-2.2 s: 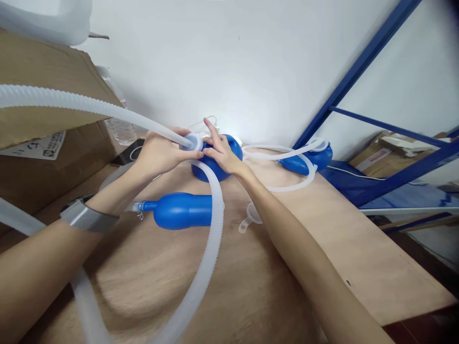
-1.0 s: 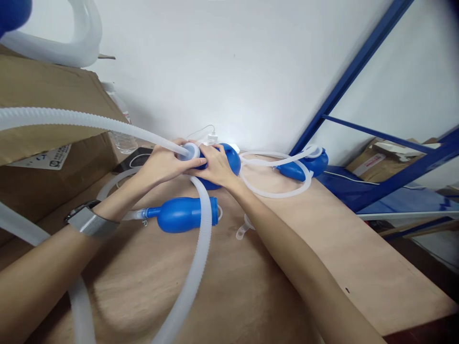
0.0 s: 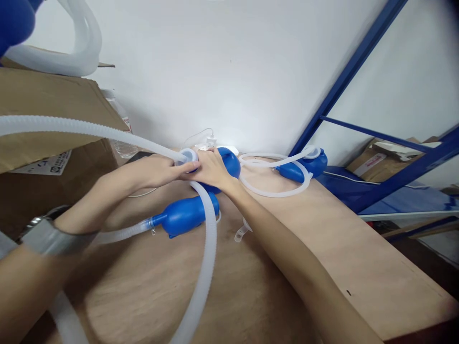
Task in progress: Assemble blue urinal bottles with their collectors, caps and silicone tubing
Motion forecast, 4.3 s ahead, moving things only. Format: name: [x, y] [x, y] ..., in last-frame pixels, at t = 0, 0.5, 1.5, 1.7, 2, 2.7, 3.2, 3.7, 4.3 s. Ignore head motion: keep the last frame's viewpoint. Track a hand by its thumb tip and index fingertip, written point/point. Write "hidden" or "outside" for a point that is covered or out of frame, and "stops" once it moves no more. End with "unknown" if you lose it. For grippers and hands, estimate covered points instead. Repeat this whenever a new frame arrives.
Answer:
corrugated translucent tube: [207, 265] [216, 264] [215, 266] [205, 264] [203, 265] [209, 266] [206, 265] [201, 267] [200, 267]
translucent tube connector cap: [187, 158] [194, 155] [196, 159] [194, 160] [193, 161] [187, 162] [191, 167] [191, 165] [191, 163]
left hand: [201, 166]/[188, 174] [210, 163]/[192, 154] [197, 140]/[198, 144] [192, 142]/[193, 147] [189, 143]/[191, 149] [195, 145]/[196, 145] [195, 138]/[197, 145] [196, 137]/[196, 142] [190, 137]/[191, 141]
right hand: [179, 171]/[190, 165] [181, 170]/[185, 157] [188, 168]/[188, 153] [188, 167]/[187, 154] [188, 169]/[186, 155] [173, 179]/[185, 165] [168, 175]/[184, 168] [171, 173]/[186, 166] [170, 174]/[181, 154]

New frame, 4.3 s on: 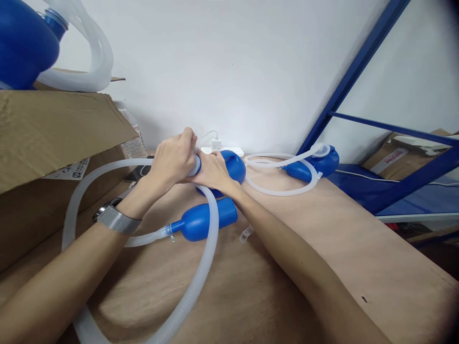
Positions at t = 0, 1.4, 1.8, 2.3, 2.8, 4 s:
corrugated translucent tube: [204, 266] [217, 270] stops
translucent tube connector cap: [195, 165] [185, 199] stops
left hand: [194, 140]/[195, 145] [194, 175]/[191, 174] [191, 173]/[189, 178] [191, 173]/[190, 174] [198, 173]/[191, 172] [196, 168]/[178, 168]
right hand: [176, 177]/[187, 157] [189, 177]/[189, 163] [190, 177]/[190, 164] [193, 176]/[189, 162] [193, 175]/[188, 161] [186, 177]/[187, 162]

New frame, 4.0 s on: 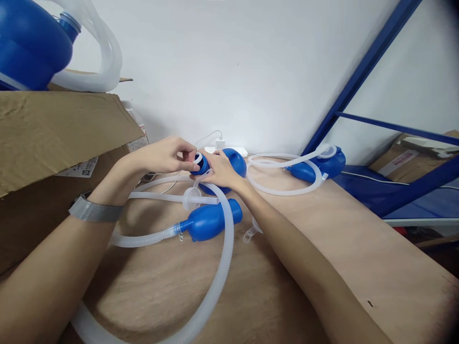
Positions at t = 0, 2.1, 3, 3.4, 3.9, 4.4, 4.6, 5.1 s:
blue collector cup: [209, 221] [209, 221] [234, 202] [246, 194] [234, 198] [226, 163] [228, 174] [229, 178]
white plastic rim ring: [198, 159] [235, 220] [257, 196] [212, 197] [259, 162] [238, 122] [244, 139] [244, 145]
left hand: [201, 168]/[183, 167] [223, 224]/[217, 231] [248, 206]/[249, 212] [207, 203]/[198, 210] [255, 162]/[262, 164] [244, 152]/[243, 120] [250, 170]/[252, 136] [250, 166]/[246, 145]
right hand: [191, 176]/[192, 162] [229, 187]/[223, 183] [243, 201]/[239, 194] [275, 179]/[261, 173] [266, 179]/[235, 166] [252, 129]/[242, 120] [257, 143]/[240, 135] [256, 145]/[241, 147]

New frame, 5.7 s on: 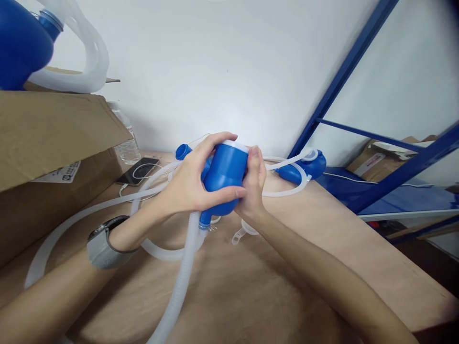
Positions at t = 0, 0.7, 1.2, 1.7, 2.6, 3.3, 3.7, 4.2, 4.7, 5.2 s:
large blue urinal bottle with handle: [184, 153] [184, 153] [184, 153] [184, 153] [184, 153] [226, 178] [238, 187] [242, 197] stops
blue collector cup: [225, 178] [227, 177] [191, 211] [200, 219] stops
white plastic rim ring: [236, 145] [236, 150] [209, 193] [243, 223] stops
white plastic rim ring: [215, 219] [215, 219] [210, 214] [231, 177] [203, 177] [197, 162] [204, 163] [207, 168] stops
left hand: [249, 193]/[242, 141] [239, 201]/[239, 141] [189, 234]/[215, 190] [228, 202]/[235, 176] [209, 179]/[214, 152] [200, 154]/[195, 145] [210, 171]/[208, 152] [212, 174]/[215, 162] [212, 176]/[210, 156] [215, 175]/[212, 156]
right hand: [251, 144]/[239, 155] [249, 147]/[234, 158] [208, 215]/[207, 211] [232, 179]/[230, 184] [201, 161]/[204, 158] [223, 164]/[223, 156] [227, 173]/[238, 170] [212, 178]/[201, 155] [213, 182]/[202, 159] [212, 181]/[204, 161]

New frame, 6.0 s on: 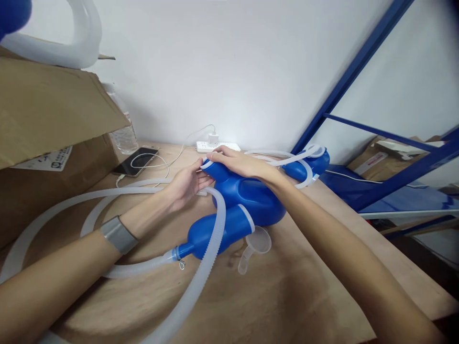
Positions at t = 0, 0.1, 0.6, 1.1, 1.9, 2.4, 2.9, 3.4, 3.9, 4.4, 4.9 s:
large blue urinal bottle with handle: [248, 196] [248, 197] [248, 197] [249, 192] [253, 198] [253, 199] [253, 202] [253, 203] [256, 196] [260, 190] [260, 190]
translucent lid with tab: [259, 240] [259, 240] [259, 240] [259, 240] [259, 240] [259, 240] [259, 240] [259, 240] [259, 240] [259, 240] [268, 199]
white plastic rim ring: [207, 163] [207, 163] [205, 165] [206, 163] [213, 159] [214, 159] [212, 159] [212, 159] [219, 159] stops
left hand: [205, 155]/[214, 161] [207, 155]/[214, 162] [207, 157]/[211, 160] [205, 152]/[206, 156] [214, 169]/[214, 161] [216, 170]/[211, 161] [216, 172]/[206, 161] [216, 170]/[206, 166] [215, 171]/[215, 163] [217, 165]/[217, 163] [229, 162]/[226, 164]
right hand: [204, 153]/[208, 161] [204, 153]/[206, 162] [205, 159]/[200, 150] [205, 156]/[202, 161] [220, 174]/[211, 157] [219, 172]/[214, 159] [221, 180]/[212, 157] [218, 181]/[207, 161] [237, 184]/[220, 162] [264, 285]/[244, 241] [278, 203]/[272, 206]

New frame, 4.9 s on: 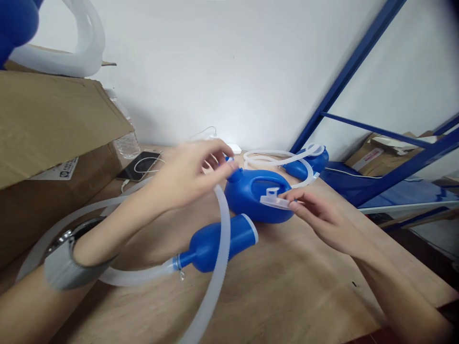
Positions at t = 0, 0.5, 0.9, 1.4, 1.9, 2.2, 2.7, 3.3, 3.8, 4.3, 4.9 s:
blue collector cup: [219, 243] [237, 219] [230, 221] [220, 211] [222, 217] [224, 221] [225, 229] [226, 232] [223, 230] [216, 223] [212, 224]
corrugated translucent tube: [218, 275] [218, 275] [218, 275] [147, 307] [153, 339] outside outside outside outside outside [142, 342]
translucent lid with tab: [276, 201] [259, 196] [257, 202] [274, 205] [247, 209] [245, 214] [245, 216] [245, 222] [242, 220] [230, 207] [227, 199]
white plastic rim ring: [250, 228] [242, 217] [236, 218] [233, 197] [229, 207] [230, 213] [235, 215] [234, 222] [232, 221] [222, 207] [220, 200]
left hand: [237, 167]/[234, 168] [238, 243]/[228, 221] [214, 229]/[222, 210] [224, 223]/[225, 196] [239, 233]/[228, 187] [238, 238]/[233, 185] [239, 242]/[238, 196] [239, 243]/[244, 205] [236, 241]/[232, 208] [234, 232]/[224, 196] [223, 216]/[221, 178]
right hand: [285, 204]/[279, 207] [270, 181]/[256, 189] [268, 194]/[265, 207] [284, 203]/[266, 177] [246, 224]/[255, 211] [244, 234]/[254, 219] [249, 226]/[250, 217] [245, 239]/[250, 224] [242, 239]/[246, 227] [237, 243]/[238, 206] [239, 238]/[233, 206]

